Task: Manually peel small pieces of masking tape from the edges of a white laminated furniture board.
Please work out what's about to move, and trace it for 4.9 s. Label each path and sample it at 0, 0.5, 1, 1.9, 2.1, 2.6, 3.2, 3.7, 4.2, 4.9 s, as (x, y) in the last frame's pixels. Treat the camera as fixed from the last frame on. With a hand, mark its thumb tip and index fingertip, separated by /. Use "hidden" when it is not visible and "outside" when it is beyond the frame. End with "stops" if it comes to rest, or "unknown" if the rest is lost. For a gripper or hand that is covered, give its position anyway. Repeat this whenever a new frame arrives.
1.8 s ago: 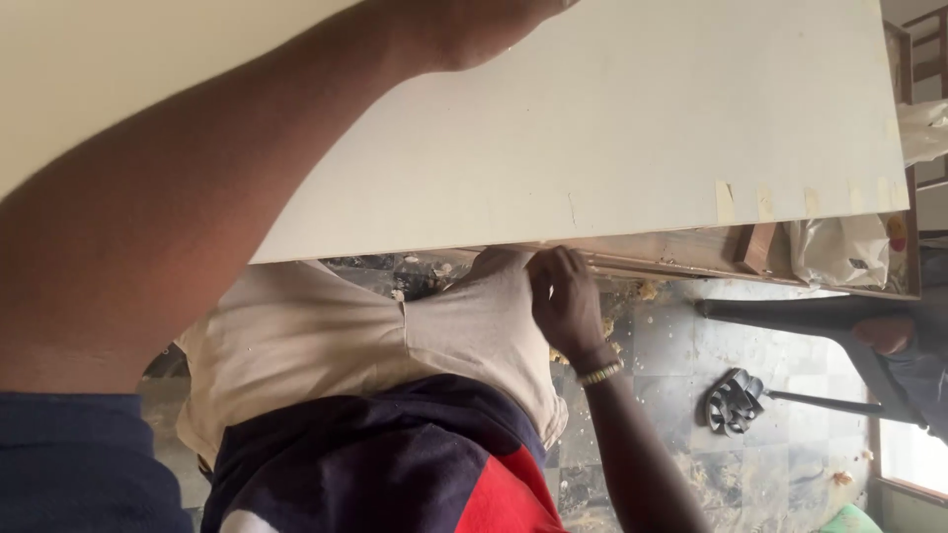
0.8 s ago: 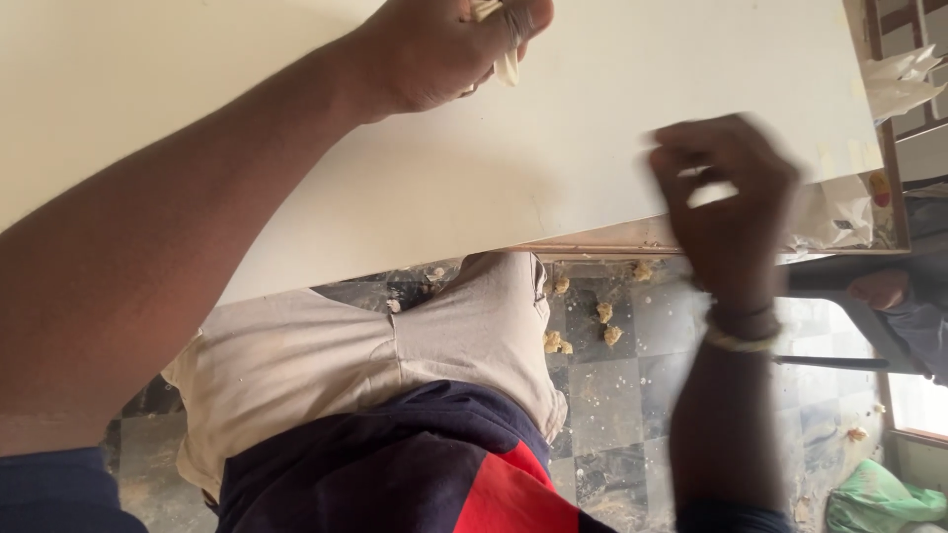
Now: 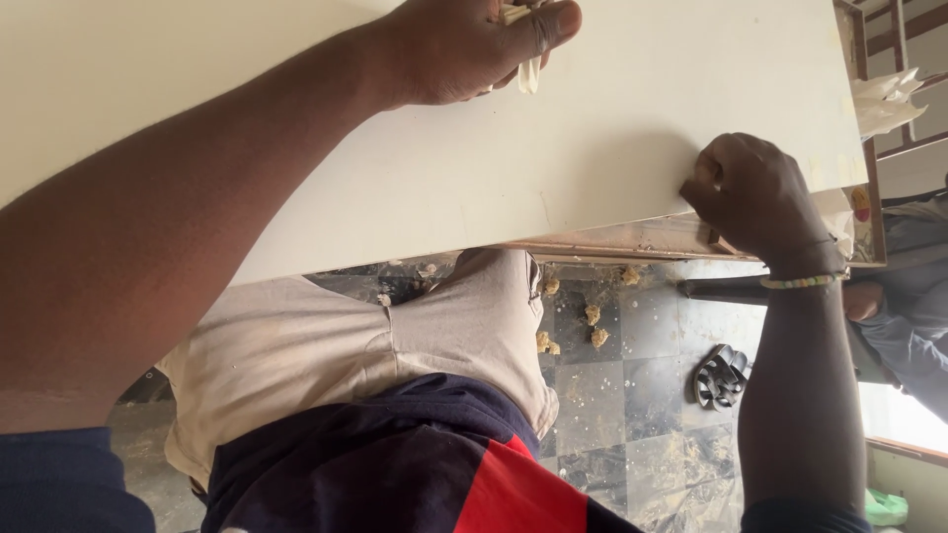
crumpled wad of masking tape: (521, 33) (525, 34) (509, 51) (517, 46) (508, 41) (513, 50) (514, 55) (515, 55) (508, 37) (517, 2)
masking tape strip: (699, 183) (699, 183) (699, 183) (677, 189) (685, 210) hidden hidden hidden hidden (556, 253)
left hand: (575, 18)/(539, 63) (580, 17)/(535, 66) (541, 4)/(512, 60) outside/(514, 47) outside/(499, 47) (539, 8)/(508, 60) (537, 14)/(504, 65) (537, 14)/(501, 66) (552, 7)/(514, 50) (550, 14)/(555, 4)
right hand: (700, 173)/(707, 184) (696, 173)/(705, 172) (737, 157)/(747, 156) (702, 169)/(696, 182) (704, 209)/(694, 221) (646, 216)/(638, 226) (651, 227)/(643, 231) (647, 214)/(644, 226) (627, 186)/(646, 168) (613, 276)/(577, 273)

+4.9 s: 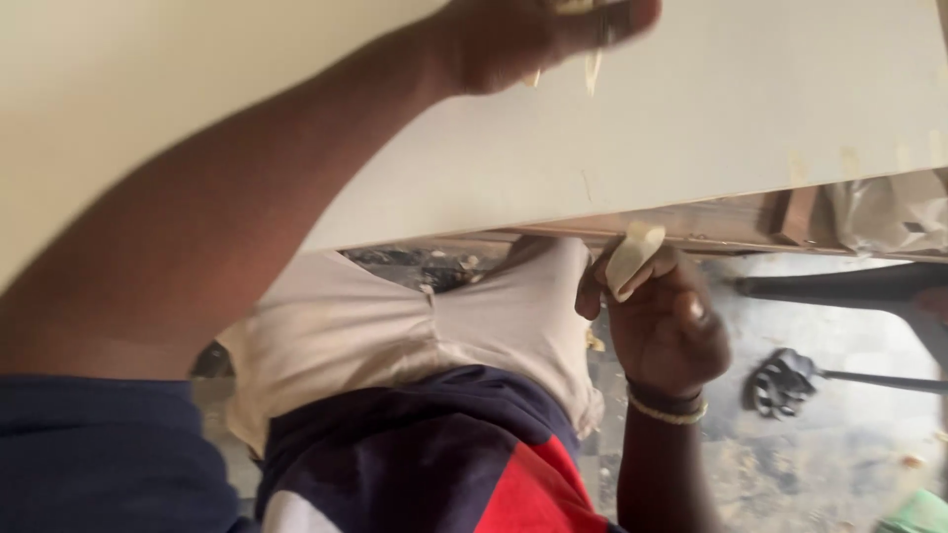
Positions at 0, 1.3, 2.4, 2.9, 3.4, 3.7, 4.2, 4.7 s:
white laminated board: (504, 133) (494, 134) hidden (566, 92) (564, 80) stops
crumpled wad of masking tape: (581, 15) (537, 42) (239, 60) hidden hidden hidden hidden hidden
masking tape strip: (798, 169) (798, 169) (798, 169) (798, 169) hidden hidden hidden (697, 245)
left hand: (615, 27)/(618, 16) (574, 55)/(546, 49) (308, 67)/(252, 62) unknown
right hand: (667, 287)/(630, 282) (875, 175)/(946, 158) unknown

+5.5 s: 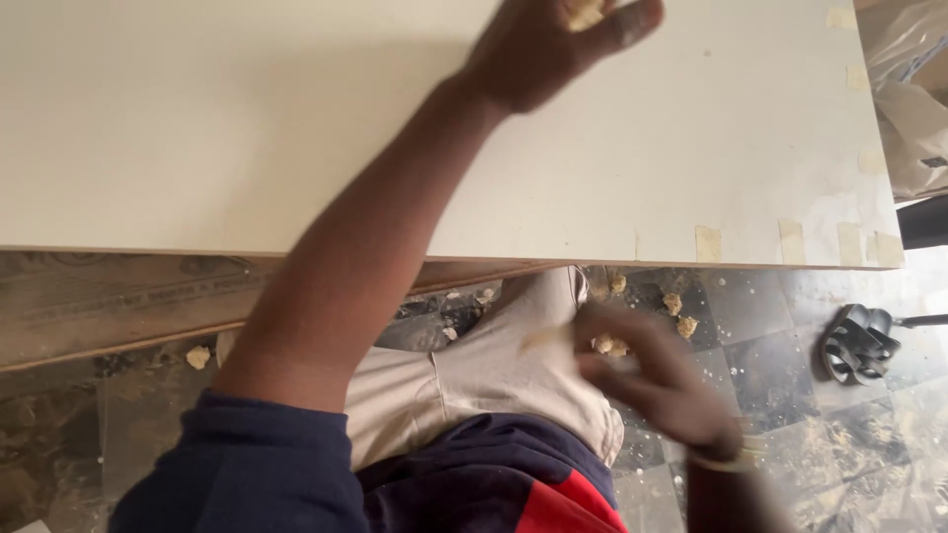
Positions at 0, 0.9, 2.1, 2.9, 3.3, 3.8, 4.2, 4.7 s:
crumpled wad of masking tape: (585, 13) outside outside (525, 28) (524, 5) (528, 3) (532, 2) (539, 7)
masking tape strip: (708, 244) hidden hidden hidden (554, 289) hidden hidden hidden
left hand: (649, 22)/(632, 3) outside outside/(569, 0) outside/(539, 22) (569, 2)/(517, 38) (574, 4)/(514, 49) (600, 16)/(524, 21) (585, 21)/(546, 14)
right hand: (583, 356)/(583, 363) (652, 246)/(699, 174) (687, 216)/(690, 220) (633, 263)/(626, 258) (550, 328)/(550, 331) (488, 133)/(498, 99) (663, 251)/(694, 200) (703, 264)/(767, 198)

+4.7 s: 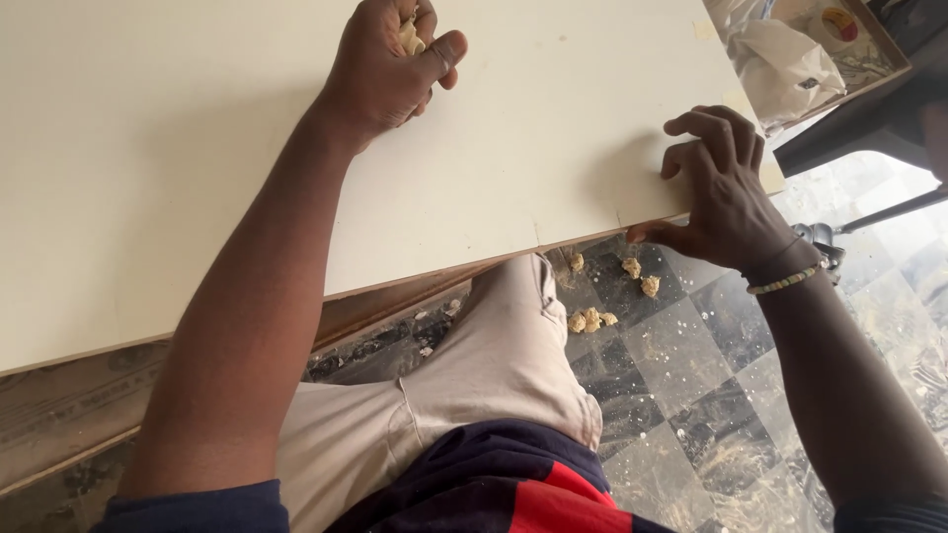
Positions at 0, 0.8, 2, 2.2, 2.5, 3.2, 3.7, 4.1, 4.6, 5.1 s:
crumpled wad of masking tape: (410, 37) (414, 49) (408, 43) (407, 48) (407, 50) (405, 48) (408, 53) (428, 77) (457, 118) (442, 79)
masking tape strip: hidden hidden (683, 206) (679, 205) (679, 205) (672, 228) (592, 277) (508, 328) (472, 157) hidden
left hand: (457, 41)/(418, 42) (465, 50)/(427, 55) (464, 50)/(421, 55) (465, 53)/(421, 58) (462, 54)/(418, 59) (458, 54)/(417, 59) (469, 59)/(422, 56) (480, 72)/(457, 73) (494, 109)/(469, 131) (498, 76)/(446, 86)
right hand: (628, 241)/(670, 169) (671, 189)/(675, 176) (698, 221)/(718, 197) (682, 229)/(711, 173) (713, 213)/(727, 208) (687, 243)/(691, 247) (607, 253)/(597, 258) (545, 393)/(522, 322) (461, 253)/(456, 151) (682, 200)/(743, 173)

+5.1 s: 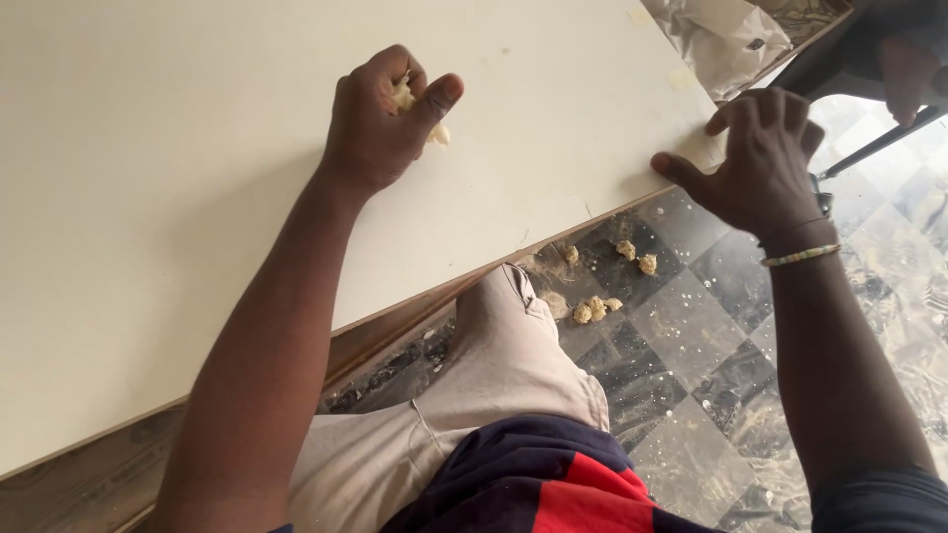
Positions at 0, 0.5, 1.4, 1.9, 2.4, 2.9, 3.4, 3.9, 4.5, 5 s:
white laminated board: (326, 170) (326, 170) (326, 170) (326, 170) (326, 170) (326, 170) (326, 170) (326, 170) (343, 182) (383, 171)
crumpled wad of masking tape: (407, 101) (411, 107) (409, 109) (400, 108) (398, 116) (395, 113) (446, 190) (369, 218) (347, 274) (219, 259)
masking tape strip: (690, 146) (690, 146) (690, 146) (690, 146) (706, 187) (576, 247) (514, 224) hidden hidden hidden
left hand: (457, 88)/(413, 106) (461, 93)/(416, 114) (461, 95)/(419, 116) (451, 95)/(411, 120) (445, 99)/(406, 123) (437, 98)/(404, 121) (491, 173)/(498, 188) (397, 173)/(389, 221) (371, 230)/(344, 277) (243, 212)/(216, 253)
right hand: (663, 169)/(717, 132) (668, 135)/(711, 151) (707, 142)/(717, 153) (714, 152)/(729, 125) (727, 187)/(728, 205) (590, 250)/(586, 257) (533, 246)/(526, 236) (501, 305)/(477, 249) (717, 128)/(733, 129) (722, 219)/(703, 229)

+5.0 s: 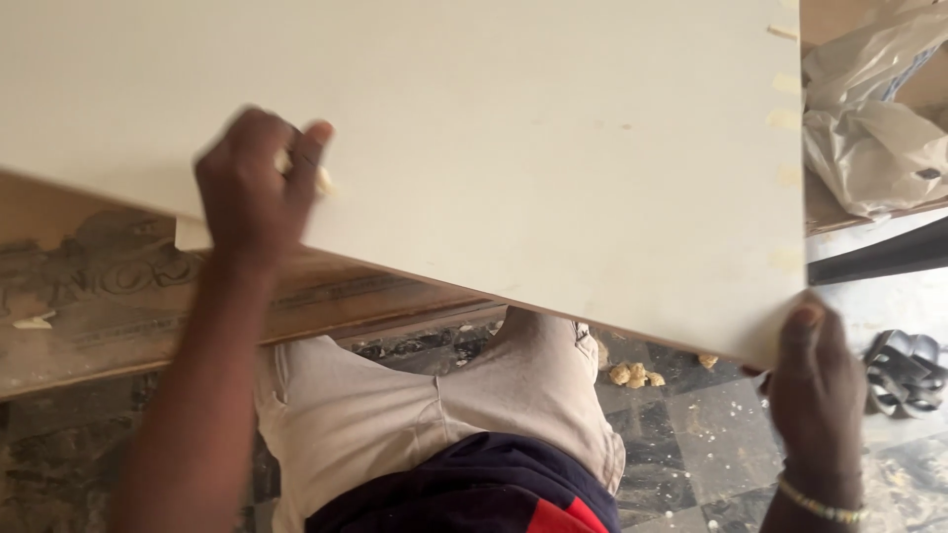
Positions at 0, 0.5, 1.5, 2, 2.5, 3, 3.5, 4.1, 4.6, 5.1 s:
white laminated board: (474, 133) (539, 188) (509, 213) stops
crumpled wad of masking tape: (293, 166) (364, 183) (534, 225) (534, 223) (538, 225) (544, 227) (539, 224) (541, 223) (541, 227) (528, 228)
masking tape strip: (850, 236) (850, 236) (850, 236) (637, 373) (635, 403) (616, 413) stops
masking tape strip: hidden hidden hidden hidden (626, 377) (626, 377) (636, 379) (648, 380) (648, 387) (685, 412)
right hand: (817, 310)/(787, 310) (686, 369)/(702, 327) (629, 380)/(658, 362) (639, 365)/(646, 362) (647, 416)/(662, 420) (583, 521)/(596, 514) (567, 393)/(630, 352) (628, 353)/(639, 365) (660, 405)/(664, 367) (695, 421)/(698, 419)

